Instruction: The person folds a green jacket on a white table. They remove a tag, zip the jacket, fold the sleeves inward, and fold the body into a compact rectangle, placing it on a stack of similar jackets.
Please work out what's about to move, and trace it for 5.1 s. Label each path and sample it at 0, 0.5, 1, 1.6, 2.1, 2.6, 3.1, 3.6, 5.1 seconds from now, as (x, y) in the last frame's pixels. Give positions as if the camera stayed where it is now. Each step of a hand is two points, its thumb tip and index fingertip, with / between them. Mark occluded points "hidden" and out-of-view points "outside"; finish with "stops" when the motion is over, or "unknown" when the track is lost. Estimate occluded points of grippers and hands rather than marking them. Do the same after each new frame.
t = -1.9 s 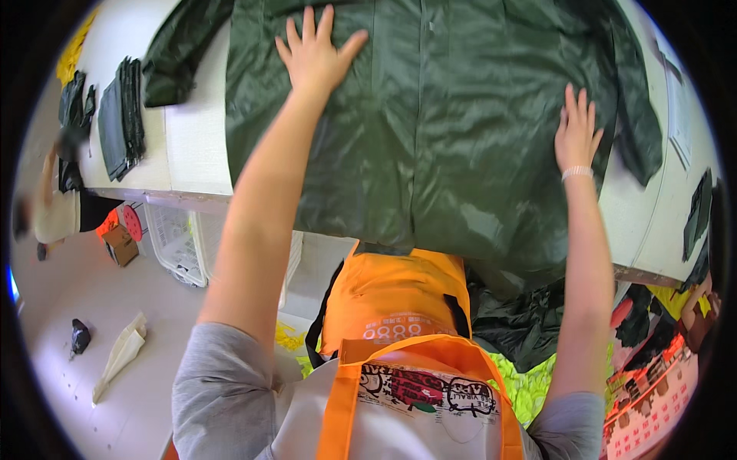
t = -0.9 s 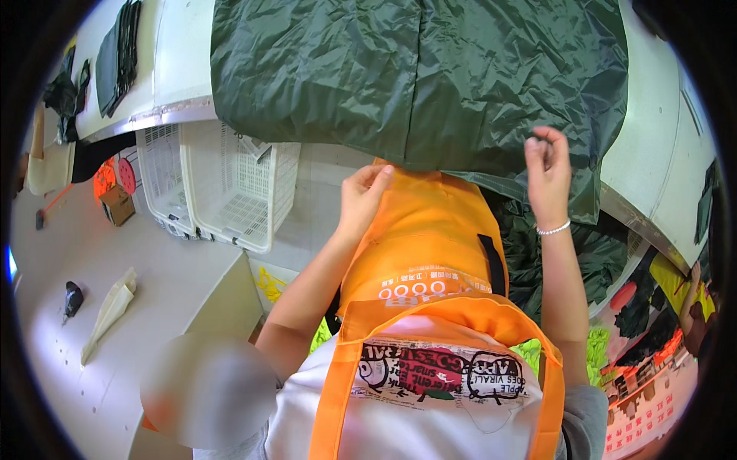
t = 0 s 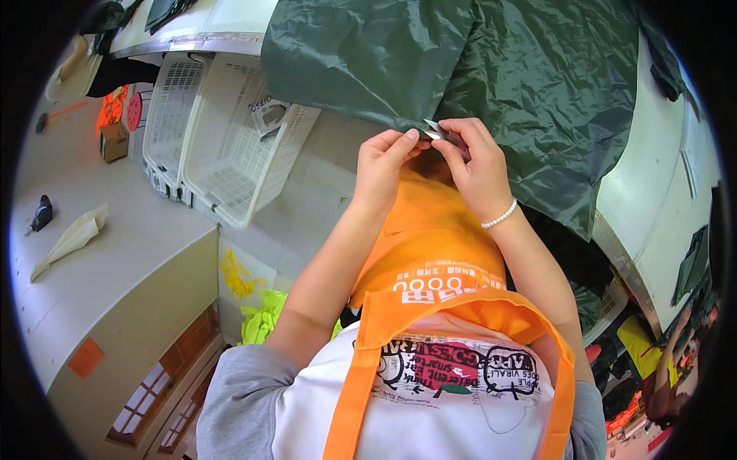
dark green jacket: (461, 63) (448, 57) (445, 30) (449, 46) (453, 31) (504, 6) outside outside outside
small thread snips: (441, 133) (434, 137) (440, 75) (464, 169) (622, 181) (694, 199) (681, 152) (684, 187) (684, 187)
left hand: (411, 132)/(421, 138) (405, 127)/(411, 132) (399, 75)/(398, 70) (367, 38)/(367, 42) (347, 180)/(343, 173) (455, 124)/(470, 84) (428, 42)/(423, 33) (611, 15)/(619, 15) (220, 86)/(196, 76)
right hand: (438, 143)/(444, 130) (424, 156)/(432, 125) (433, 80)/(427, 80) (474, 185)/(482, 147) (422, 228)/(430, 227) (688, 202)/(690, 201) (671, 146)/(676, 146) (617, 75)/(600, 69) unknown

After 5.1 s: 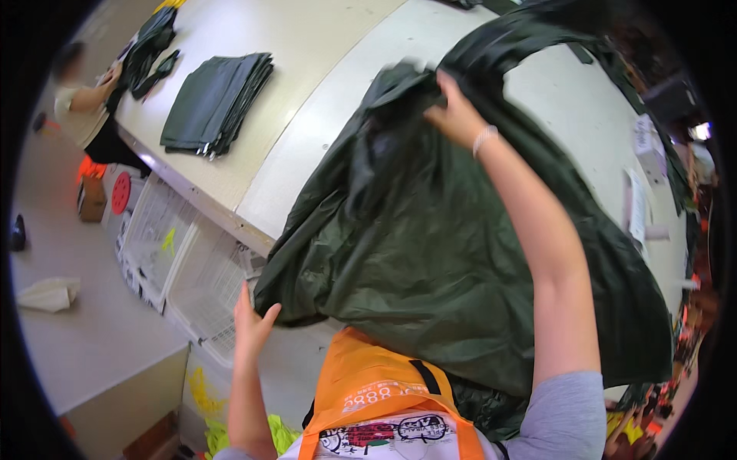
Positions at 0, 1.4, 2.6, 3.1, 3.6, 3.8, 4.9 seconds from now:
dark green jacket: (443, 230) (375, 191) (417, 210) (491, 251) (463, 256) (448, 257) (449, 202)
left hand: (273, 306)/(244, 283) (263, 218)/(245, 219) (291, 215)/(284, 186) (283, 202)/(263, 182) (246, 245)/(228, 239) (221, 238)/(215, 243) (226, 108)/(235, 107)
right hand: (423, 109)/(434, 76) (466, 208)/(483, 183) (464, 203)/(483, 182) (549, 301)/(564, 290) (548, 395)/(541, 399) (553, 385)/(550, 389) (607, 272)/(614, 267)

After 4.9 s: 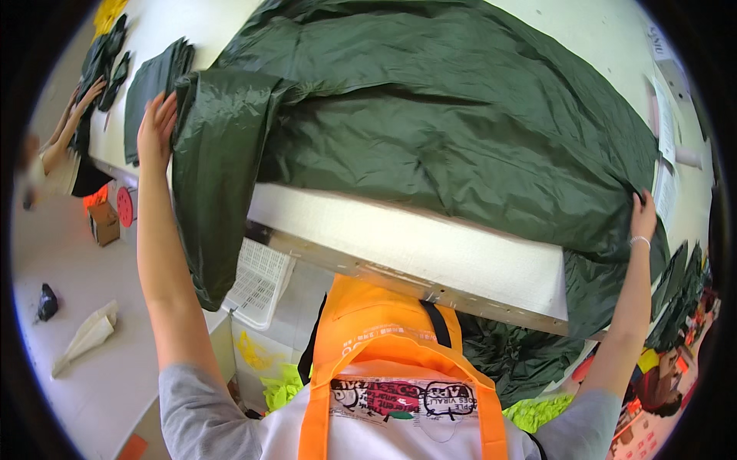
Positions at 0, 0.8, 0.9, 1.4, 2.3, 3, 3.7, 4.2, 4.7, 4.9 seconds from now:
dark green jacket: (409, 127) (492, 136) (473, 132) (543, 161) (589, 183) (552, 164) (487, 147) (425, 133) (310, 129) (325, 125)
left hand: (147, 115)/(157, 107) (204, 132)/(196, 116) (323, 151)/(324, 122) (489, 225)/(512, 201) (480, 220)/(510, 206) (484, 235)/(509, 221) (488, 245)/(514, 227) (230, 212)/(206, 209) (271, 216)/(280, 192) (268, 204)/(263, 160)
right hand: (635, 196)/(643, 191) (618, 287)/(632, 284) (618, 283)/(633, 282) (607, 260)/(619, 255) (663, 252)/(648, 239) (637, 264)/(637, 259) (637, 264)/(637, 267) (409, 231)/(406, 204) (363, 271)/(368, 247) (368, 261)/(373, 248)

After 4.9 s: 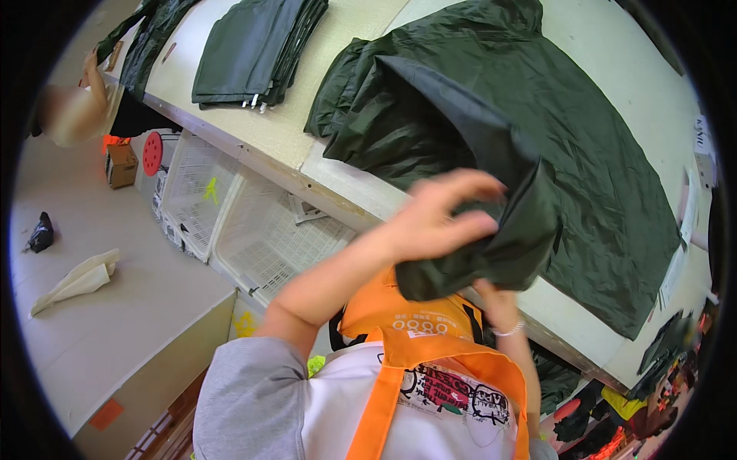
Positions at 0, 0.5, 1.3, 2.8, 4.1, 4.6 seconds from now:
dark green jacket: (512, 155) (515, 165) (560, 189) (530, 159) (534, 218) (502, 215)
left hand: (467, 207)/(477, 166) (336, 116)/(337, 109) (305, 122)/(312, 112) (490, 177)/(503, 140) (368, 167)/(372, 128) (350, 163)/(359, 137)
right hand: (489, 277)/(491, 266) (629, 262)/(638, 265) (611, 292)/(602, 301) (589, 249)/(603, 226) (600, 328)/(608, 312) (624, 289)/(625, 277)

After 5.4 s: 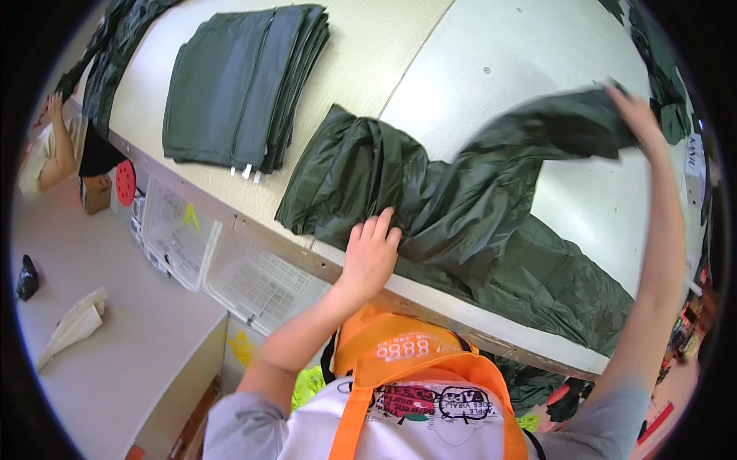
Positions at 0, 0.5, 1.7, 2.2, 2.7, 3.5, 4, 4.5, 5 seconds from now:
dark green jacket: (461, 224) (498, 270) (533, 270) (545, 272) (515, 225) (480, 222) (473, 211) (482, 243) (481, 223)
left hand: (389, 252)/(393, 235) (353, 124)/(355, 93) (419, 162)/(400, 123) (424, 154)/(403, 114) unknown

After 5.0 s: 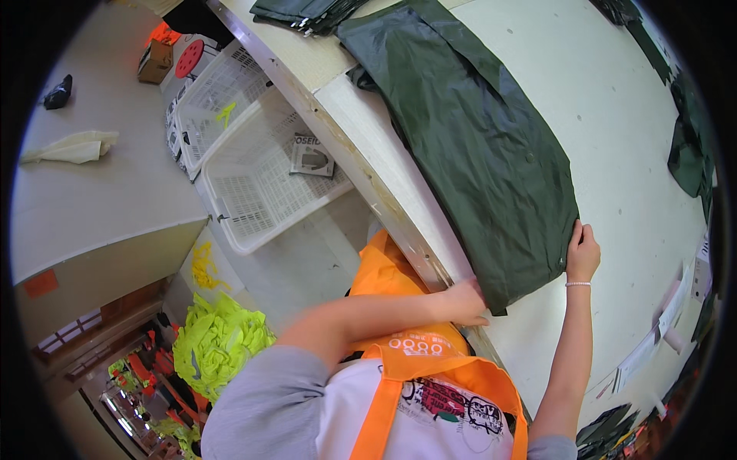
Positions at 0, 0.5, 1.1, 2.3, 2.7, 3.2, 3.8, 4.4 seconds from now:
dark green jacket: (478, 155) (455, 105) (445, 79) (488, 128) (490, 124) (500, 115) (498, 141) (493, 140)
left hand: (484, 322)/(497, 297) (384, 59)/(381, 49) (405, 14)/(393, 20) (435, 68)/(431, 69) (427, 51)/(417, 48) (442, 67)/(433, 50) (429, 92)/(431, 91) (430, 104)/(430, 111)
right hand: (580, 223)/(580, 238) (508, 134)/(518, 135) (407, 46)/(419, 44) (524, 75)/(530, 93) (510, 58)/(516, 63) (530, 63)/(521, 46) (532, 91)/(533, 99) (545, 98)/(542, 125)

